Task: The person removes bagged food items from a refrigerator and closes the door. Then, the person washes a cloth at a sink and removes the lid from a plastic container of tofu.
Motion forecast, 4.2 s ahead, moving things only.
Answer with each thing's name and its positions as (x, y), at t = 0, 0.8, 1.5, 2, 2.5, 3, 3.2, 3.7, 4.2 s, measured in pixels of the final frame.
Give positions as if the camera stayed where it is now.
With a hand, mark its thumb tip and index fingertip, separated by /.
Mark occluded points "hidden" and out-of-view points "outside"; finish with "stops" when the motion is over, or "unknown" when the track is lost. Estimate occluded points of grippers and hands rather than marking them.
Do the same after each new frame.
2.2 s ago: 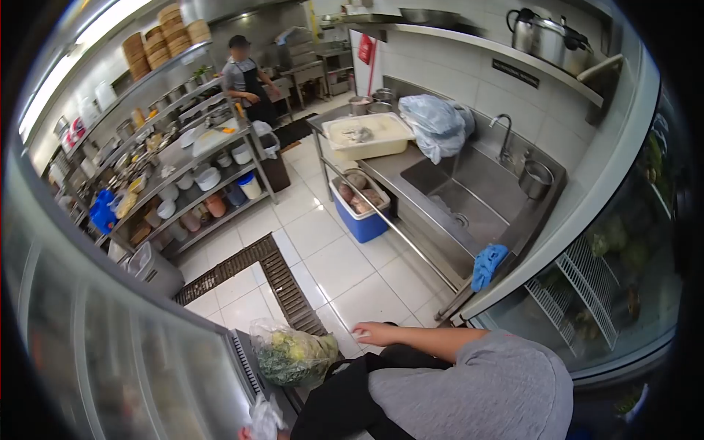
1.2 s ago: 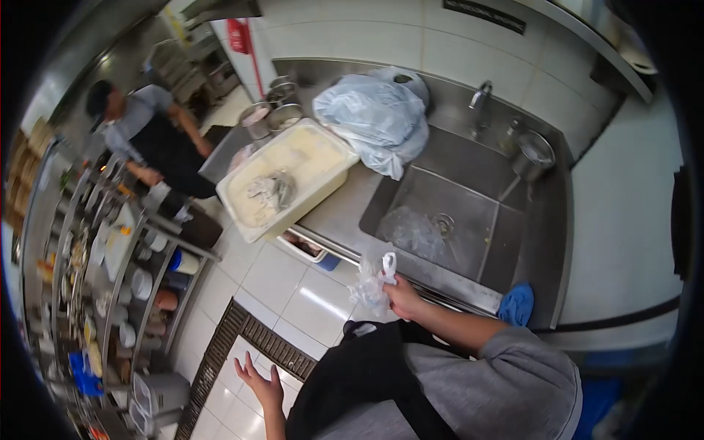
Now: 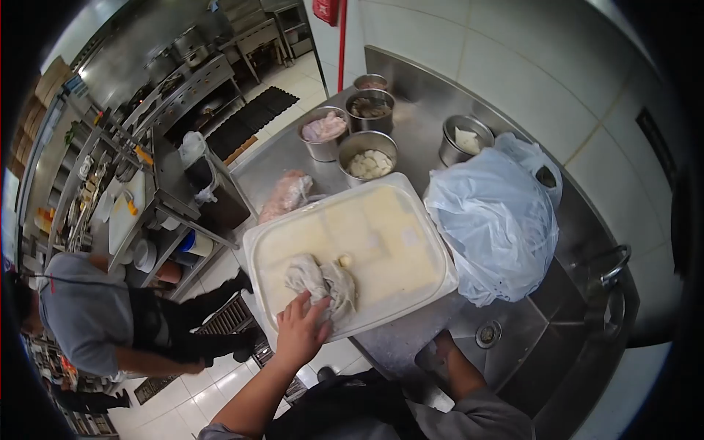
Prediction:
crumpled white plastic bag: hidden (490, 328) (217, 187) (201, 153) (179, 141) (193, 148) stops
large clear plastic bag: (416, 376) (533, 287) (221, 142) (210, 127) (181, 135) (192, 143) stops
left hand: (325, 326)/(323, 300) (174, 286)/(164, 266) (160, 163)/(179, 152) (175, 125)/(186, 124) (169, 123)/(171, 125) (173, 135)/(168, 140) (176, 138)/(175, 138) (171, 104)/(169, 109) (207, 133)/(211, 111)
right hand: (429, 344)/(428, 330) (499, 330)/(515, 301) (186, 149)/(194, 141) (184, 133)/(186, 129) (235, 131)/(237, 130) (271, 143)/(274, 144) (266, 142)/(269, 143) (220, 162)/(224, 155) (208, 251)/(211, 243)

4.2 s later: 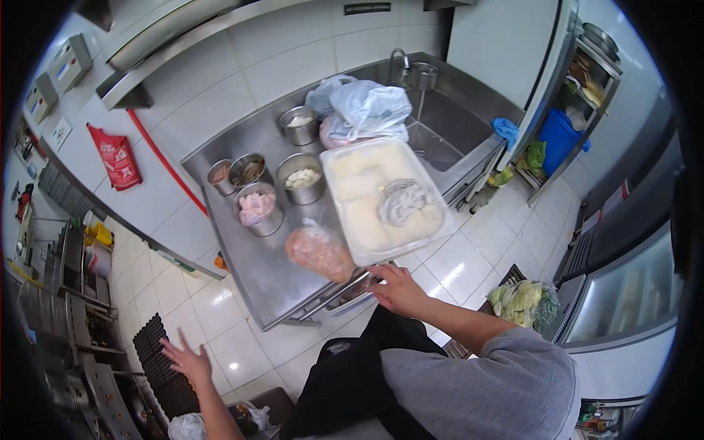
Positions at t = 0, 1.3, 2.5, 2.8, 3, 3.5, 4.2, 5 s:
grey-white cloth: (406, 202) (330, 224) (377, 209) (377, 207) (375, 209) (371, 223) stops
small clear plastic bag: hidden hidden (439, 113) (444, 152) (450, 171) (403, 183) (413, 172) (423, 161)
left hand: (200, 350)/(177, 329) (328, 204)/(326, 196) (391, 203)/(378, 191) (393, 206)/(380, 190) (392, 207)/(379, 192) (381, 209)/(364, 208) stops
right hand: (379, 297)/(372, 291) (492, 202)/(488, 194) (447, 113)/(443, 111) (454, 150)/(453, 150) (449, 169)/(449, 169) (404, 181)/(399, 179) (431, 181)/(428, 182) (438, 164)/(435, 165)

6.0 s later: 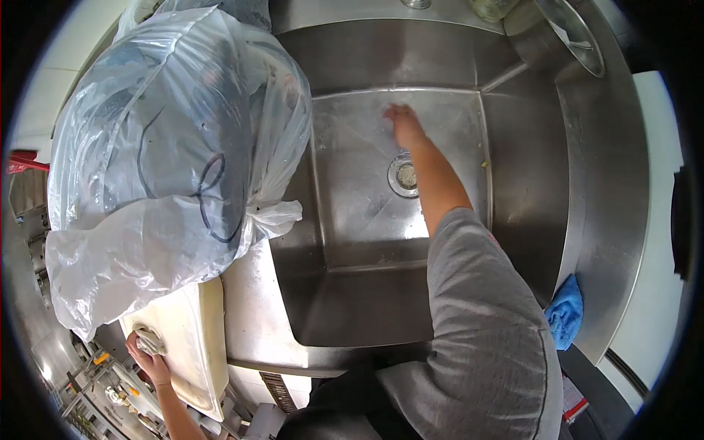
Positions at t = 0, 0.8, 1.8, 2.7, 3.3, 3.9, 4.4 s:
small clear plastic bag: (394, 126) (413, 157) (402, 101) (392, 178) (384, 228) (414, 190) (459, 213)
right hand: (400, 127)/(388, 116) (423, 182)/(422, 159) (392, 124)/(389, 107) (362, 255)/(358, 251) (402, 233)/(400, 226) (432, 206)/(429, 204) (458, 206)/(464, 195)

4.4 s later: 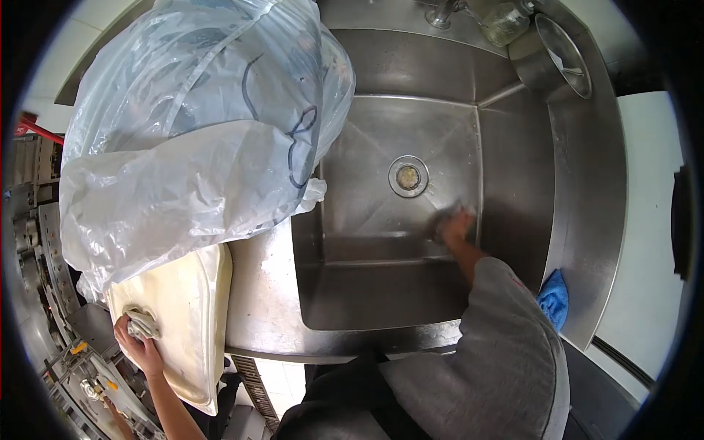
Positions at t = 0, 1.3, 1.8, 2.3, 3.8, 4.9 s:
grey-white cloth: (141, 323) (139, 323) (141, 323) (142, 324) (144, 319) (150, 306)
small clear plastic bag: (451, 216) (359, 150) (431, 152) (418, 158) (386, 162) (77, 299)
round metal sink strainer: (408, 176) (408, 176) (408, 176) (407, 178) (399, 178) (88, 348)
left hand: (141, 328)/(126, 316) (142, 328)/(126, 316) (143, 330)/(127, 317) (143, 331)/(127, 317) (143, 334)/(125, 319) (181, 432)/(169, 428)
right hand: (451, 209)/(457, 199) (382, 168)/(369, 157) (413, 178)/(418, 167) (409, 185)/(411, 175) (401, 167)/(400, 158) (78, 330)/(81, 327)

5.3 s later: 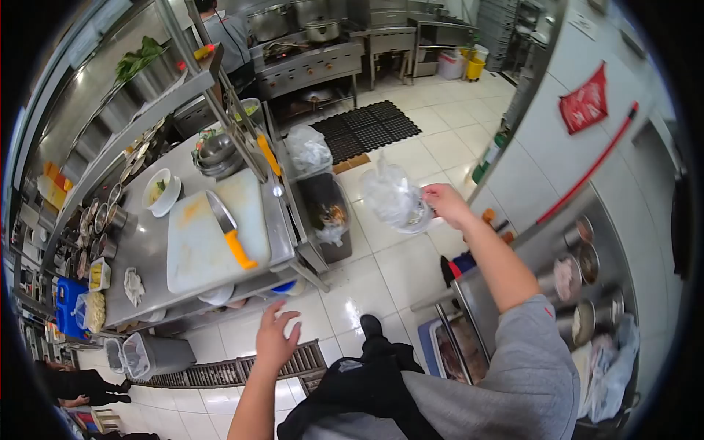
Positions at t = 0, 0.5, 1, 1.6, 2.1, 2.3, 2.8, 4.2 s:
grey-white cloth: (535, 393) (535, 393) (535, 393) (535, 393) (535, 393) (535, 393) (535, 393) (550, 403)
small clear plastic bag: (391, 195) (308, 163) (289, 113) (317, 112) hidden hidden hidden hidden
round metal sink strainer: (411, 214) (323, 172) (328, 191) (335, 184) (342, 177) (368, 186) outside outside
left hand: (300, 326)/(297, 314) (313, 161)/(299, 153) (305, 126)/(296, 118) (321, 141)/(318, 135) (335, 128)/(335, 118) (362, 140)/(362, 132) (480, 316)/(485, 311) (566, 420)/(576, 409)
right hand: (422, 197)/(418, 198) (330, 167)/(332, 168) (339, 200)/(337, 200) (349, 209)/(347, 209) (350, 185)/(352, 187) (383, 197)/(382, 199) outside outside

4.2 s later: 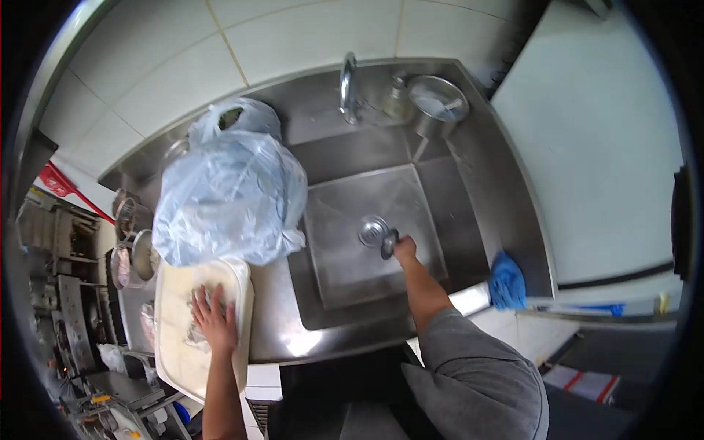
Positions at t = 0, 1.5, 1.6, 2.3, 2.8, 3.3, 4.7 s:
grey-white cloth: (202, 321) (372, 307) (381, 311) (358, 208) (358, 158) (363, 146) (381, 232)
round metal sink strainer: (389, 243) (376, 231) stops
left hand: (230, 306)/(217, 289) (382, 302)/(375, 298) (391, 305)/(385, 301) (337, 184)/(337, 178) (336, 121)/(330, 120) (348, 158)/(342, 146) (380, 234)/(377, 231)
right hand: (393, 243)/(397, 241) (324, 129)/(319, 130) (328, 130)/(323, 131) (347, 115)/(340, 126) (344, 130)/(343, 131) (363, 123)/(354, 132) (339, 215)/(343, 221)

